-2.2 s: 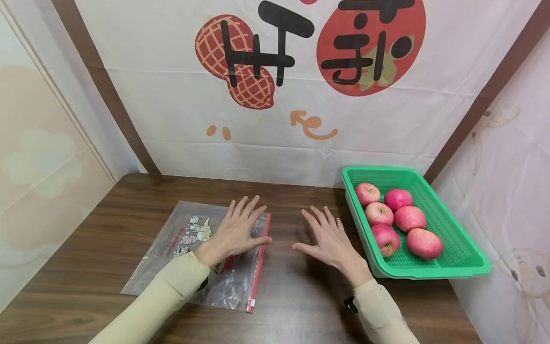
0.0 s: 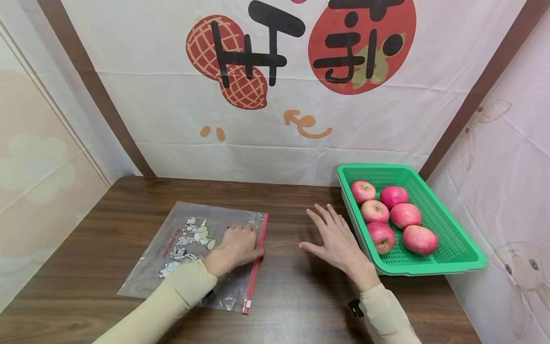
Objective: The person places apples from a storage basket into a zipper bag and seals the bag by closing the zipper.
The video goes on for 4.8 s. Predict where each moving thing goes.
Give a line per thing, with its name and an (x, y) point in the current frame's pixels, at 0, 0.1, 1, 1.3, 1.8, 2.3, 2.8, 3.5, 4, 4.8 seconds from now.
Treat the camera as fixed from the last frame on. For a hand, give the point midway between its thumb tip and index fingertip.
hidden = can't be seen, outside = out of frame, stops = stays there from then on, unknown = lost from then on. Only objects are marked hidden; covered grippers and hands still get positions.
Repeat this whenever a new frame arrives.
clear zipper bag with red seal: (196, 255) (196, 255) (206, 235) (213, 224) (229, 214) (235, 217) (239, 204) stops
left hand: (247, 247) (246, 247) (237, 227) (238, 214) (236, 204) (237, 196) (235, 183) stops
right hand: (293, 226) (293, 226) (296, 229) (315, 222) (350, 200) (363, 184) (356, 176) (350, 183) (348, 187) (346, 191)

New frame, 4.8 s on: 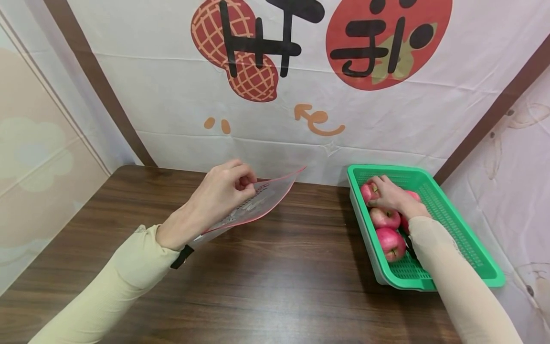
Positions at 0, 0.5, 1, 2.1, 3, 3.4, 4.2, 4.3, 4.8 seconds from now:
red-pink apple: (371, 193) (371, 194) (374, 192) (378, 186) (382, 181) (376, 176) (337, 170) (335, 170) (318, 170)
right hand: (356, 193) (357, 193) (361, 191) (366, 184) (369, 180) (361, 175) (324, 173) (321, 173) (303, 172)

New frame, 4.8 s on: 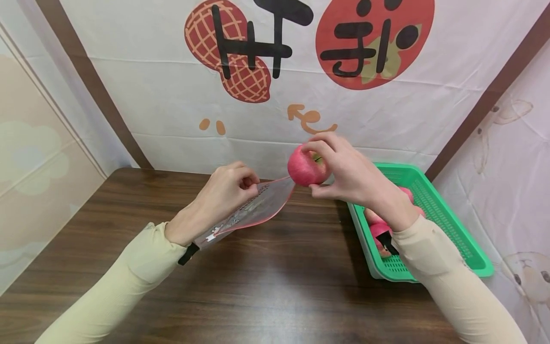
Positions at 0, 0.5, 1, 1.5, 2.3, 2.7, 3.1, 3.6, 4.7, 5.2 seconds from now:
clear zipper bag with red seal: (246, 211) (243, 213) (238, 210) (239, 215) (236, 217) (255, 211) stops
red-pink apple: (308, 166) (287, 176) (279, 176) (280, 178) (271, 183) (246, 221) (245, 227) stops
left hand: (244, 186) (245, 183) (242, 175) (245, 173) (246, 172) (237, 166) (240, 167) (241, 169) stops
right hand: (295, 169) (274, 180) (266, 181) (264, 185) (257, 180) (269, 165) (297, 164) (323, 164) (369, 170) (375, 174)

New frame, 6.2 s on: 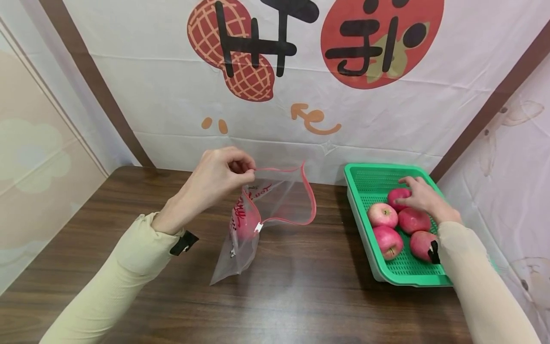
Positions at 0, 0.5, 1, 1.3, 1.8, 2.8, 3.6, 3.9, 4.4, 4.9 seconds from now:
deep magenta apple: (400, 200) (401, 197) (400, 197) (400, 197) (400, 194) (396, 177) (374, 156) (359, 148) (346, 145) (325, 152)
right hand: (385, 191) (385, 195) (386, 195) (387, 195) (387, 192) (384, 176) (362, 157) (349, 149) (337, 147) (316, 154)

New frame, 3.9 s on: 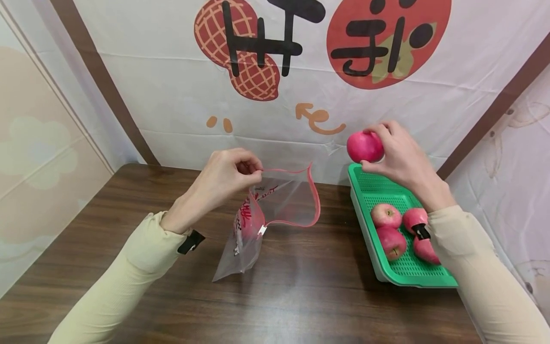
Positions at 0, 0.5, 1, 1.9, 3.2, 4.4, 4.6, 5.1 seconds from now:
clear zipper bag with red seal: (260, 213) (260, 213) (261, 214) (261, 215) (244, 228) (262, 221) stops
deep magenta apple: (365, 148) (353, 144) (332, 151) (298, 175) (261, 215) (246, 247) stops
left hand: (248, 174) (250, 174) (251, 174) (253, 171) (253, 171) (259, 178) stops
right hand: (354, 149) (342, 147) (321, 153) (287, 180) (250, 212) (331, 169) (339, 168) (348, 168)

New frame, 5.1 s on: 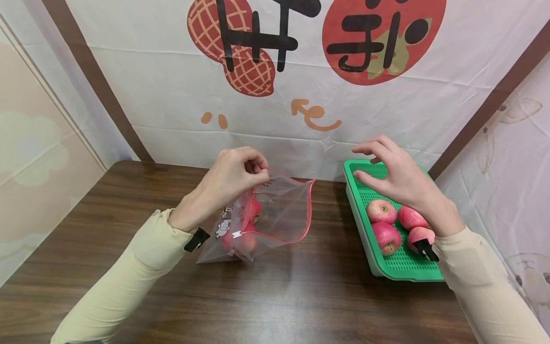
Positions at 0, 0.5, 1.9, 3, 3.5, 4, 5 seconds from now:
pale pink apple: (382, 212) (382, 212) (382, 212) (382, 212) (379, 210) (378, 209) (378, 201)
right hand: (344, 164) (353, 168) (362, 189) (360, 203) (359, 205) (359, 208) (362, 199)

